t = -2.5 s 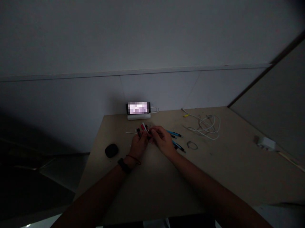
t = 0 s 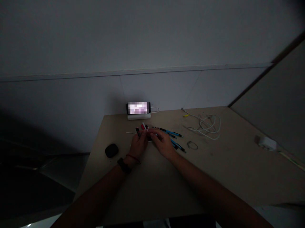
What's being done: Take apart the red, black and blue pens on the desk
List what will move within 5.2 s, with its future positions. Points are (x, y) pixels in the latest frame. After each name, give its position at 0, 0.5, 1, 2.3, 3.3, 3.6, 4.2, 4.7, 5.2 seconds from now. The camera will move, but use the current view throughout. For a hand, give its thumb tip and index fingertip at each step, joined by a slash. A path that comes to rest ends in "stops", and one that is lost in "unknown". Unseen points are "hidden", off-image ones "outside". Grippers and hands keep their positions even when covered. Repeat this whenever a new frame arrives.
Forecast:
red pen barrel with black end: (140, 134) (139, 134) (139, 134) (138, 134) (157, 128) stops
white inner pen tube: hidden (149, 129) (154, 136) hidden hidden hidden hidden hidden hidden
left hand: (147, 130)/(148, 136) (147, 130)/(148, 137) (145, 129)/(149, 138) (142, 128)/(147, 139) (148, 140)/(150, 138) (147, 141)/(149, 139) (148, 143)/(151, 138) (147, 140)/(150, 138) (141, 136)/(146, 136)
right hand: (151, 134)/(146, 134) (152, 133)/(148, 128) (155, 129)/(154, 126) (148, 136)/(145, 134) (155, 127)/(155, 132) stops

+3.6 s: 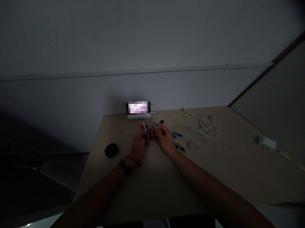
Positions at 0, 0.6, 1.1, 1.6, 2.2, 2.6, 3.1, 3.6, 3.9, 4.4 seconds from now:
left hand: (147, 141)/(149, 139) (148, 143)/(151, 137) (147, 140)/(150, 138) (141, 136)/(146, 135) (151, 137)/(150, 135) (150, 135)/(149, 135) (155, 138)/(152, 138) (155, 140)/(152, 138) (155, 141)/(153, 141) (156, 142)/(153, 141)
right hand: (154, 127)/(154, 132) (154, 127)/(154, 132) (154, 127)/(155, 133) (154, 127)/(155, 132) (153, 128)/(152, 130) (156, 127)/(156, 121) (156, 126)/(161, 124) (156, 126)/(158, 123) (156, 127)/(158, 124) (155, 127)/(155, 125)

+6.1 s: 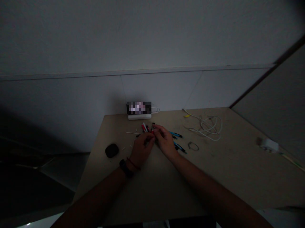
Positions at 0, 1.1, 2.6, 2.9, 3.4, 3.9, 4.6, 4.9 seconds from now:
red pen barrel with black end: (153, 132) (147, 135) stops
left hand: (154, 139)/(155, 138) (162, 155)/(164, 154) (163, 154)/(163, 156) (163, 155)/(163, 158) (163, 155)/(162, 158) (163, 155)/(161, 158) (162, 152)/(161, 155) (160, 148)/(161, 152)
right hand: (154, 130)/(151, 127) (172, 120)/(169, 121) (155, 133)/(154, 135) (154, 135)/(153, 137) (154, 135)/(153, 137) (154, 135)/(153, 137) (155, 134)/(154, 135) (157, 133)/(154, 132)

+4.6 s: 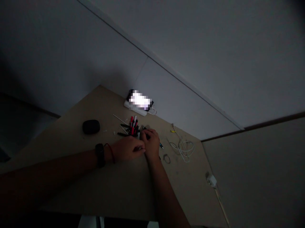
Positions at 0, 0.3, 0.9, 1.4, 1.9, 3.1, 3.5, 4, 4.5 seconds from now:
red pen with black grip: hidden (152, 137) (149, 141) (144, 147) (135, 132) (130, 125) (129, 128) stops
left hand: (143, 152)/(140, 154) (143, 148)/(142, 151) (144, 142)/(142, 145) (143, 143)/(142, 142) (143, 134)/(145, 131) (143, 133)/(147, 125) (142, 132)/(147, 125) (143, 132)/(146, 125) (143, 131)/(147, 129)
right hand: (143, 132)/(141, 132) (146, 132)/(143, 130) (150, 129)/(151, 126) (147, 130)/(147, 127) (148, 129)/(146, 133) (147, 130)/(142, 144) (149, 129)/(143, 142) stops

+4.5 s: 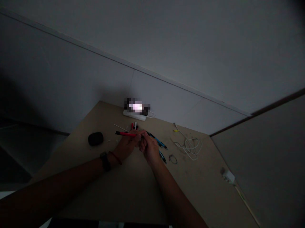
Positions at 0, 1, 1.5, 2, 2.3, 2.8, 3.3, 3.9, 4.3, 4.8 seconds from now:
left hand: (141, 135)/(146, 133) (140, 133)/(144, 134) (139, 133)/(144, 134) (139, 133)/(143, 135) (139, 132)/(143, 137) (139, 133)/(142, 137) (137, 131)/(141, 134) (138, 130)/(141, 134) (138, 131)/(141, 130) (139, 132)/(143, 132)

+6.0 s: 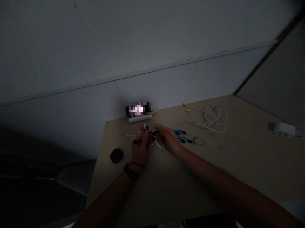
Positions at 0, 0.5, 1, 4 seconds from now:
red pen with black grip: (145, 137) (153, 136) (158, 135) (157, 134)
left hand: (147, 133)/(151, 133) (154, 138)/(155, 136) (155, 138)/(156, 139) (153, 136)/(154, 142)
right hand: (157, 127)/(159, 137) (161, 123)/(165, 135) (161, 123)/(166, 137) unknown

